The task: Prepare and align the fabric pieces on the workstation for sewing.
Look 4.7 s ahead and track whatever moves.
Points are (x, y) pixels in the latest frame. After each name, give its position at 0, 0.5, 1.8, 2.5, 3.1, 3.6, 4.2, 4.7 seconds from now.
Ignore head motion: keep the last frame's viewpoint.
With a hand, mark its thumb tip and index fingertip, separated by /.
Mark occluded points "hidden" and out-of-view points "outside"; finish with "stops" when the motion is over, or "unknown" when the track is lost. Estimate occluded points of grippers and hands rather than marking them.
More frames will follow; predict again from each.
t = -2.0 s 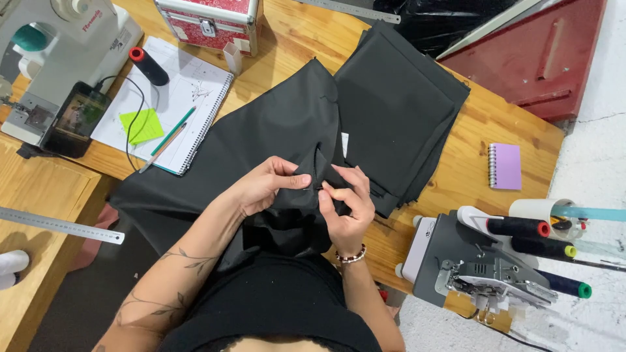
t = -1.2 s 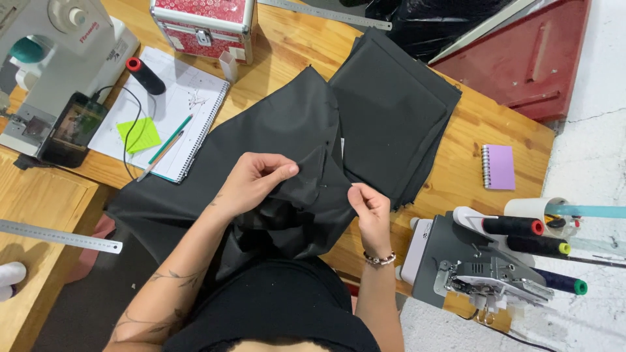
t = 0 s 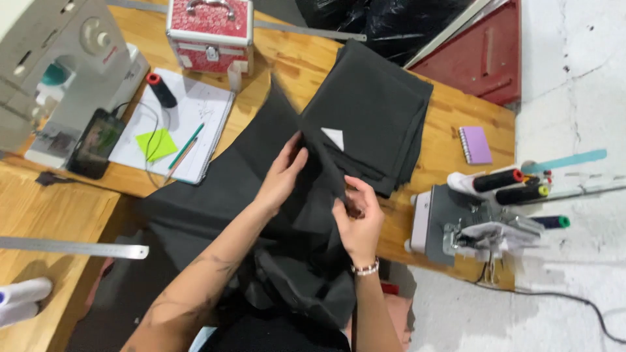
black sewn fabric piece: (269, 215) (280, 340) outside outside (305, 217) (314, 177) (319, 177) (319, 185)
left hand: (307, 147)/(301, 133) (304, 315)/(316, 301) (208, 250)/(214, 273) (235, 271)/(227, 282) (329, 153)/(331, 154) (332, 110)/(330, 110) (333, 147)/(335, 143) (314, 166)/(313, 153)
right hand: (338, 202)/(346, 178) (305, 317)/(345, 292) (334, 291)/(326, 302) (312, 291)/(320, 274) (358, 169)/(349, 189) (346, 133)/(339, 150) (345, 112)/(341, 114) (324, 157)/(333, 119)

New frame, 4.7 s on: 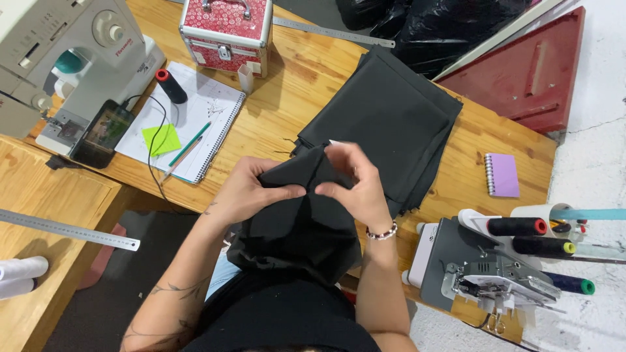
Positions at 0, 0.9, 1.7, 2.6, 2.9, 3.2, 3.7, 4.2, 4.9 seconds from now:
black sewn fabric piece: (298, 217) (289, 214) (286, 222) (286, 248) (285, 247) (287, 243) (291, 237) (284, 227) (218, 192)
left hand: (298, 194)/(299, 179) (280, 186)/(268, 173) (247, 215)/(227, 201) (306, 214)/(296, 210) (305, 219)/(297, 215) (305, 210)/(296, 207) (306, 203)/(306, 197) (294, 204)/(297, 194) (212, 175)/(210, 173)
right hand: (306, 189)/(323, 147) (298, 177)/(299, 151) (329, 190)/(327, 191) (305, 192)/(304, 184) (314, 185)/(309, 183) (313, 181)/(309, 178) (316, 171)/(314, 170) (301, 162)/(297, 161) (230, 114)/(227, 108)

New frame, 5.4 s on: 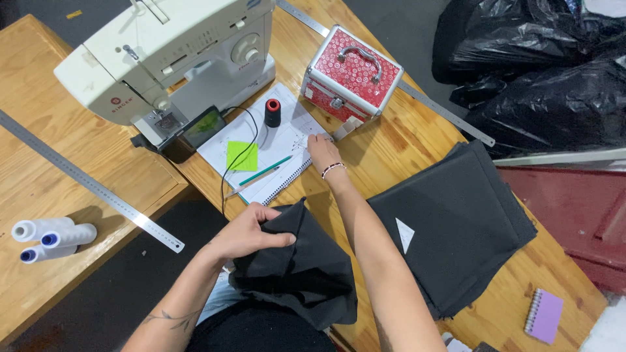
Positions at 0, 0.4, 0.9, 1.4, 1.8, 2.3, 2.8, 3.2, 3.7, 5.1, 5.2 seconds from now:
black sewn fabric piece: (296, 264) (308, 264) (304, 258) (305, 260) (305, 261) (310, 267) (312, 264) (316, 260) (319, 265) (289, 345) (282, 350)
small sewing pin: hidden hidden (334, 240) (329, 239) (330, 240) (335, 240) (341, 238) (342, 248) (341, 257) hidden hidden
left hand: (297, 243)/(299, 237) (315, 242)/(317, 232) (320, 238)/(317, 233) (322, 242)/(325, 228) (325, 237)/(330, 225) (334, 236)/(336, 237) (335, 233)/(337, 234) (327, 230)/(329, 234) (333, 239)/(336, 243) (283, 285)/(263, 292) (282, 288)/(286, 286)
right hand: (310, 149)/(313, 146) (318, 153)/(315, 143) (337, 241)/(341, 240) (334, 238)/(339, 240) (334, 241)/(338, 246) (337, 239)/(337, 247) (345, 237)/(350, 241) (346, 246)/(352, 246) (346, 271)/(346, 258) outside outside

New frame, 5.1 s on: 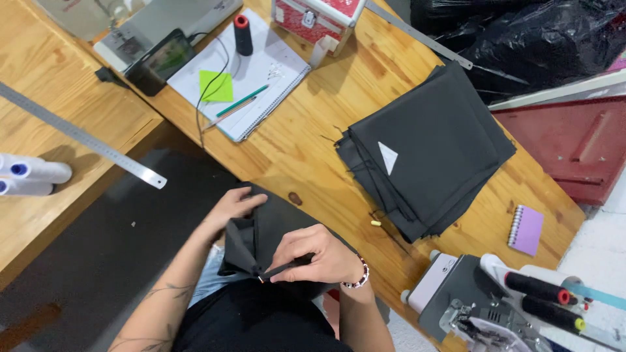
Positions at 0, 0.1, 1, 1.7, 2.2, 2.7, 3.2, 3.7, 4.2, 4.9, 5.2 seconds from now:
black sewn fabric piece: (274, 235) (269, 244) outside outside outside (244, 312) (310, 253) (324, 207) (379, 208) (411, 280) (421, 295)
left hand: (267, 196)/(247, 203) (267, 203)/(271, 203) (164, 337)/(185, 344) outside (147, 288)/(150, 302) (228, 247)/(238, 220) (342, 222)/(362, 187) (389, 143)/(391, 139) (455, 92)/(441, 102) (434, 264)/(454, 251) (455, 294)/(469, 270)
right hand: (272, 281)/(271, 275) (257, 304)/(256, 292) outside outside outside (348, 290)/(345, 285) (371, 210)/(378, 201) (361, 169)/(376, 172) (416, 246)/(411, 245) outside (455, 348)/(478, 334)

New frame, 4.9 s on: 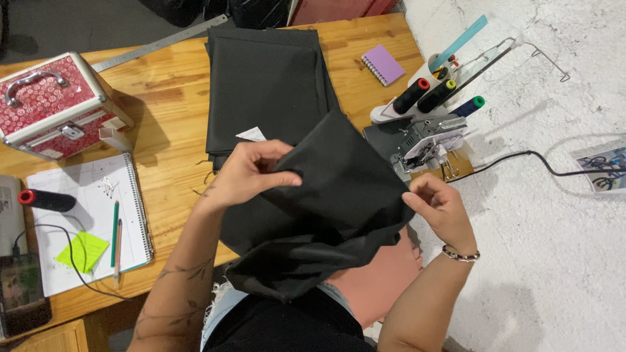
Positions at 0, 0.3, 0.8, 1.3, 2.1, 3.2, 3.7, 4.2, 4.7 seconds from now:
black sewn fabric piece: (318, 205) (324, 210) (324, 215) (323, 225) (312, 236) (304, 238) (307, 238) (308, 230) (309, 233)
left hand: (308, 184)/(309, 163) (322, 192)/(321, 165) (315, 164)/(314, 172) (332, 186)/(327, 196) (320, 190)/(317, 203) (296, 203)/(300, 210) (309, 190)/(313, 201) (292, 190)/(302, 193) (285, 197)/(292, 204)
right hand: (403, 194)/(407, 197) (378, 207)/(383, 182) (378, 170)/(383, 194) (341, 159)/(349, 172) (322, 181)/(321, 186) (327, 163)/(323, 165) (326, 166)/(320, 169) (324, 164)/(320, 165) (338, 156)/(334, 157)

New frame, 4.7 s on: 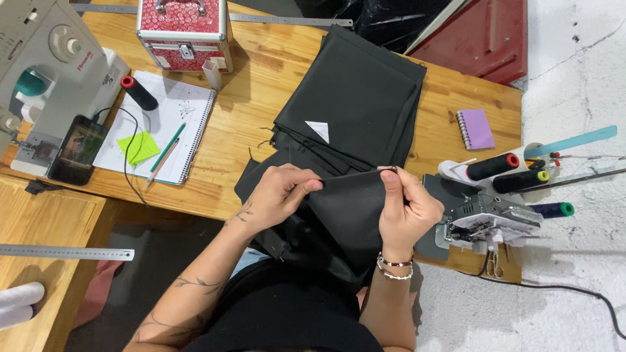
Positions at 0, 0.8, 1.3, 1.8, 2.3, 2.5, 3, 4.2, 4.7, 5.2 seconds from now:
black sewn fabric piece: (323, 225) (328, 225) (287, 221) (232, 259) (214, 299) (218, 299) (227, 286) (260, 209) (271, 203) (271, 194)
left hand: (319, 180)/(323, 191) (297, 160)/(300, 157) (273, 173)/(290, 171) (258, 266)/(265, 251) (215, 331)/(207, 332) (194, 317)/(182, 329) (219, 264)/(217, 253) (270, 150)/(274, 141) (300, 145)/(303, 132) (305, 146)/(303, 137)
right hand: (391, 167)/(386, 167) (375, 232)/(375, 201) (294, 198)/(283, 195) (264, 247)/(284, 223) (311, 277)/(298, 284) (308, 286)/(297, 284) (327, 242)/(315, 243) (308, 158)/(304, 154) (318, 139)/(316, 121) (301, 121)/(301, 117)

